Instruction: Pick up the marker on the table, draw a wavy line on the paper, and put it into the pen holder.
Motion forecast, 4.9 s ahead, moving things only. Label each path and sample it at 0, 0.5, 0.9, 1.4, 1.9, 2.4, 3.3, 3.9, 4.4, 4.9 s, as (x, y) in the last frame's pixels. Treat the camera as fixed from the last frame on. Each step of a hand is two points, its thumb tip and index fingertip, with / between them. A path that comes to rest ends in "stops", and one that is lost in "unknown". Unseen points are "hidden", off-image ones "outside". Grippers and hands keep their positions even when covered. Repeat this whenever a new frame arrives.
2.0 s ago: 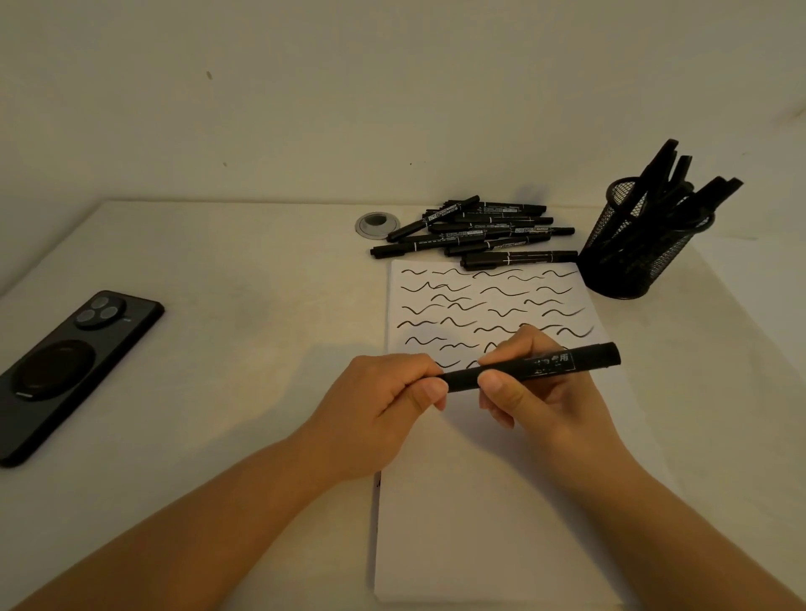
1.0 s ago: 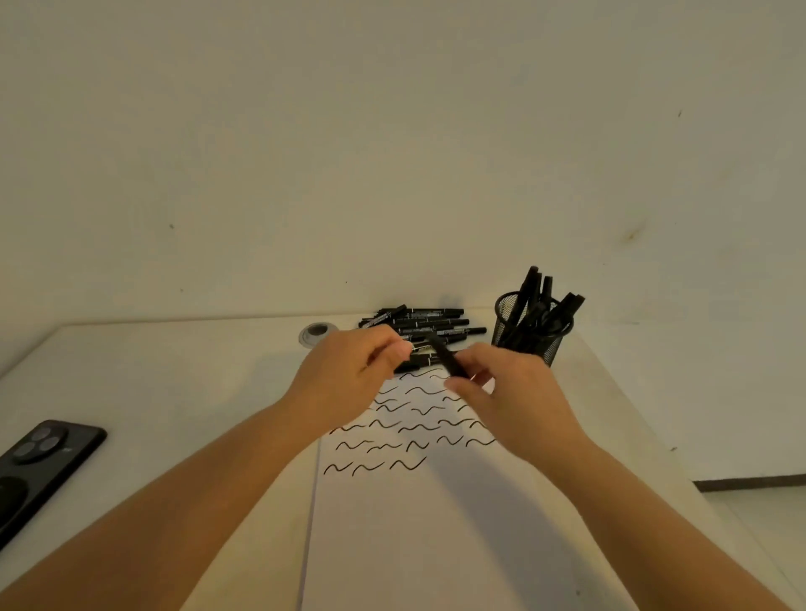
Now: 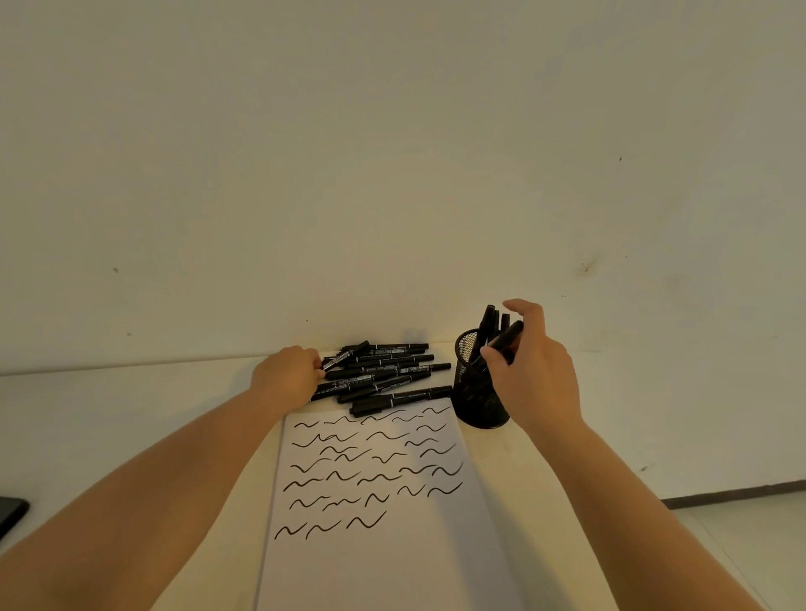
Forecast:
black twin-tip marker: (341, 358) (312, 337) (320, 343) (414, 450) (411, 471) (479, 447) (509, 468) (430, 478) (398, 498) (386, 513)
left hand: (321, 365)/(315, 365) (294, 348)/(294, 351) (295, 364)/(304, 371) (371, 488)/(383, 492) (366, 515)/(366, 552) (292, 493)/(304, 526) (311, 515)/(324, 518) (319, 522)/(328, 521) (327, 536)/(333, 534) (303, 532)/(304, 565)
right hand: (486, 344)/(504, 304) (480, 349)/(481, 348) (482, 364)/(493, 339) (390, 446)/(373, 457) (397, 451)/(380, 488) (450, 447)/(441, 462) (479, 463)/(472, 472) (417, 468)/(404, 487) (388, 490)/(386, 504) (362, 526)/(367, 523)

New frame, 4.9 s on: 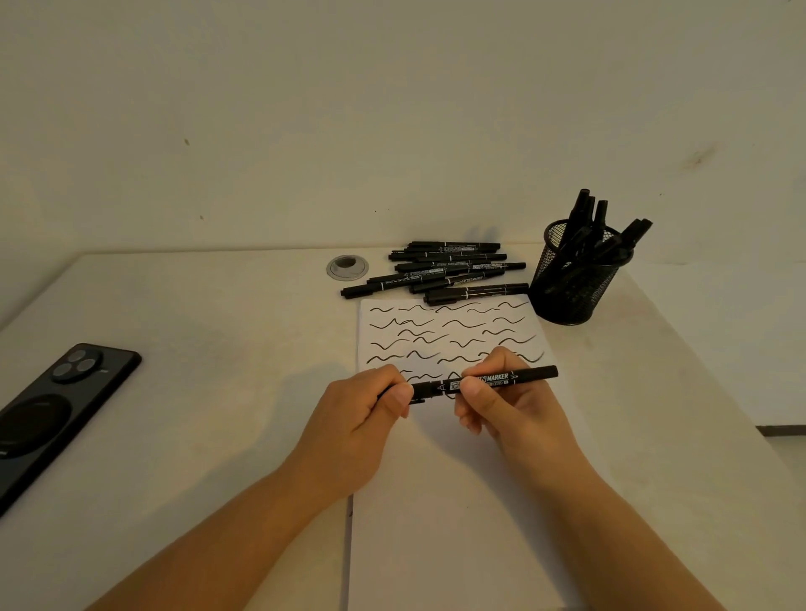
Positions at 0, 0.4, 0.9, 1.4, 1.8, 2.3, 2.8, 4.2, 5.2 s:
black twin-tip marker: (476, 383) (475, 386) (429, 360) (554, 275) (659, 168) (584, 223) hidden hidden hidden
black twin-tip marker: (476, 292) (476, 292) (476, 292) (476, 292) (478, 293) (476, 291) (482, 268) (598, 363) (529, 350)
left hand: (409, 383)/(405, 415) (405, 381)/(404, 419) (391, 333)/(397, 348) (462, 261)/(465, 268) (446, 289)/(447, 276) (454, 298)/(447, 286) (452, 295)/(443, 287) (440, 394)/(442, 393) (445, 390)/(445, 387)
right hand: (465, 384)/(466, 384) (448, 386)/(463, 386) (457, 372)/(451, 367) (541, 269)/(553, 238) (664, 160)/(724, 77) (596, 218)/(596, 182) (584, 265)/(587, 242) (561, 358)/(562, 375) (516, 332)/(517, 345)

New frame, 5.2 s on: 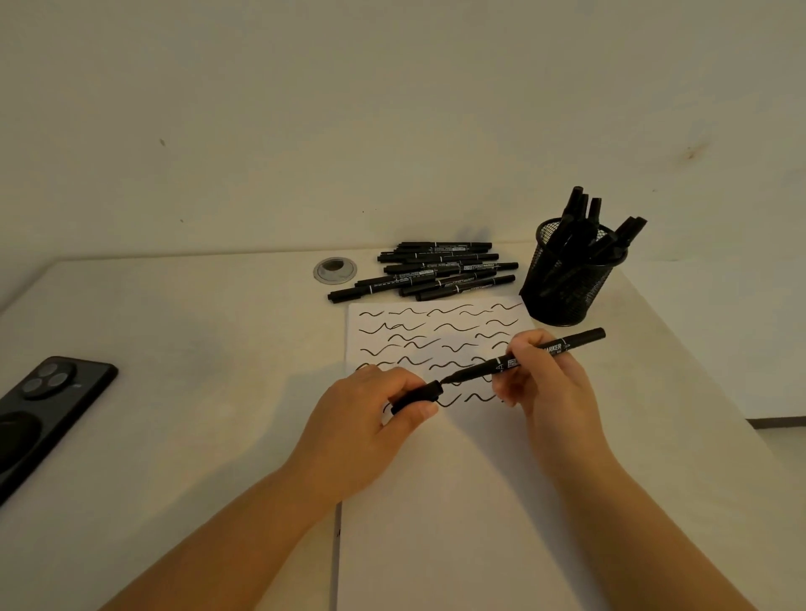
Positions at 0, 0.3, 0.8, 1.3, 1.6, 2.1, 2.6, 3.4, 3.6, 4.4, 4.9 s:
black twin-tip marker: (521, 357) (492, 370) (474, 381) (472, 380) (436, 365) (459, 322) (635, 175) (553, 238) (547, 238) stops
black twin-tip marker: (408, 277) (408, 277) (408, 277) (408, 277) (408, 277) (414, 271) (417, 268) (410, 275) (408, 270) (449, 335) (501, 346)
left hand: (435, 400)/(435, 396) (437, 400)/(437, 394) (417, 384)/(417, 417) (414, 376)/(416, 412) (385, 348)/(388, 365) (460, 291)/(463, 275) (399, 254)/(399, 251) (402, 272)/(396, 264) (399, 270)/(394, 266) (404, 374)/(402, 394) (316, 446)/(331, 435)
right hand: (507, 337)/(509, 352) (491, 350)/(491, 363) (449, 380)/(460, 386) (447, 380)/(452, 380) (458, 374)/(462, 367) (448, 337)/(446, 318) (626, 174)/(711, 77) (571, 227)/(578, 194) (565, 245)/(567, 221) (429, 322)/(404, 344) (479, 331)/(458, 360)

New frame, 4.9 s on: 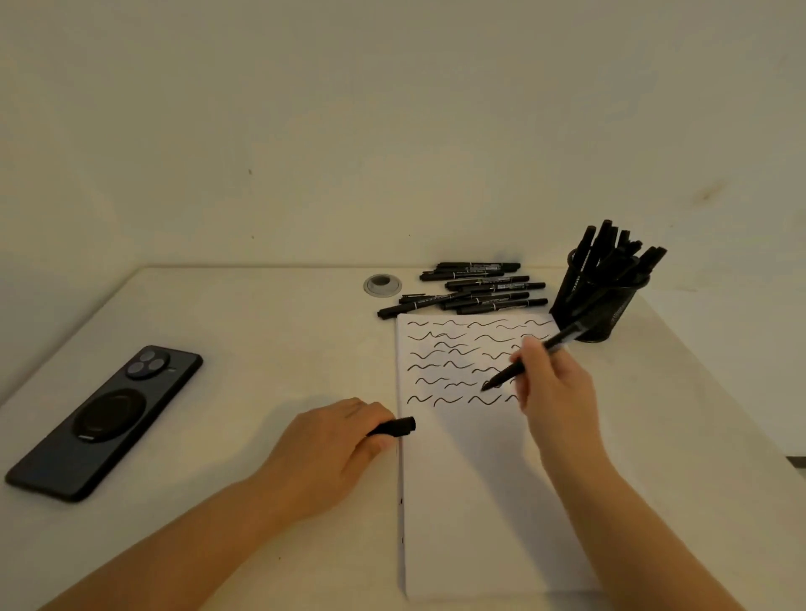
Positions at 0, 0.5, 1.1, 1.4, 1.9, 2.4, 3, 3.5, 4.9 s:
black twin-tip marker: (544, 349) (493, 384) (532, 379) (503, 389) (463, 412) (460, 426) (458, 384) (553, 274) hidden
black twin-tip marker: (422, 304) (422, 304) (422, 304) (422, 304) (422, 304) (422, 304) (422, 304) hidden (476, 269)
left hand: (386, 425)/(392, 422) (395, 437)/(405, 432) (394, 431)/(396, 434) (400, 435)/(399, 437) (403, 433)/(407, 437) (401, 432)/(400, 458) (414, 379)/(415, 397) (494, 256)/(494, 276) (463, 276)/(477, 280)
right hand: (524, 337)/(506, 361) (461, 382)/(454, 391) (496, 375)/(491, 383) (474, 391)/(476, 395) (433, 418)/(438, 414) (419, 440)/(428, 432) (473, 391)/(471, 385) (545, 276)/(543, 268) (595, 262)/(594, 237)

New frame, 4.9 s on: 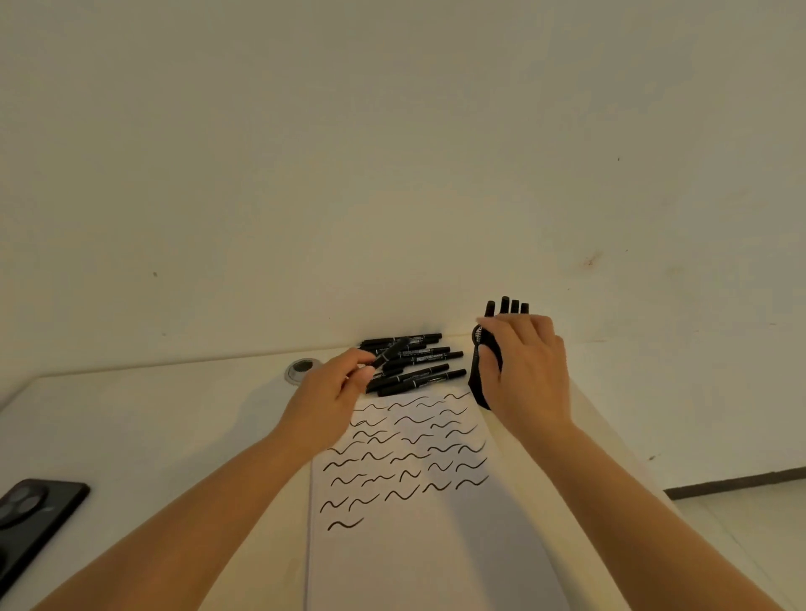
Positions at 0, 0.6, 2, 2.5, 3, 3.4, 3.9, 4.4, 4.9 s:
black twin-tip marker: (375, 362) (401, 464) (452, 466) (429, 483) (398, 503) (399, 513) (388, 511) (372, 492) (474, 400)
left hand: (368, 366)/(382, 369) (358, 497)/(362, 518) (341, 507)/(346, 507) (352, 518)/(359, 512) (353, 517)/(360, 523) (347, 528)/(352, 558) (335, 513)/(345, 520) (353, 484)/(353, 484) (411, 366)/(413, 373)
right hand: (486, 344)/(483, 319) (384, 449)/(365, 483) (417, 459)/(414, 471) (402, 473)/(394, 496) (373, 510)/(384, 512) (374, 526)/(389, 523) (382, 515)/(376, 517) (360, 505)/(361, 488) (448, 393)/(451, 382)

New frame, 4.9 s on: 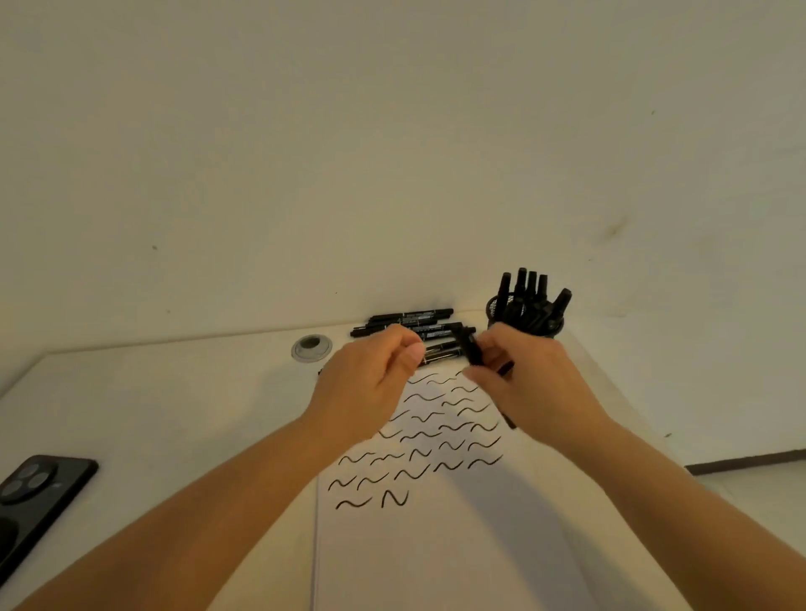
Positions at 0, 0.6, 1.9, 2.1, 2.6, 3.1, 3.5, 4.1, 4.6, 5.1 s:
black twin-tip marker: (489, 377) (550, 262) hidden hidden hidden hidden hidden hidden hidden hidden
black twin-tip marker: (440, 357) (433, 359) (445, 350) (467, 390) (498, 414) (493, 440) (504, 422) (464, 439) (433, 464) (410, 453)
left hand: (421, 341)/(423, 348) (409, 359)/(409, 349) (408, 364)/(418, 371) (418, 421)/(427, 430) (361, 455)/(371, 457) (368, 465)/(376, 473) (373, 473)/(379, 469) (381, 477)/(387, 473) (380, 480)/(384, 505) (361, 460)/(364, 477)
right hand: (461, 369)/(464, 357) (543, 250)/(578, 194) (477, 348)/(457, 358) (438, 385)/(419, 404) (455, 415)/(454, 437) (457, 454)/(460, 468) (455, 418)/(452, 421) (441, 430)/(439, 446) (397, 473)/(400, 473) (412, 451)/(408, 448)

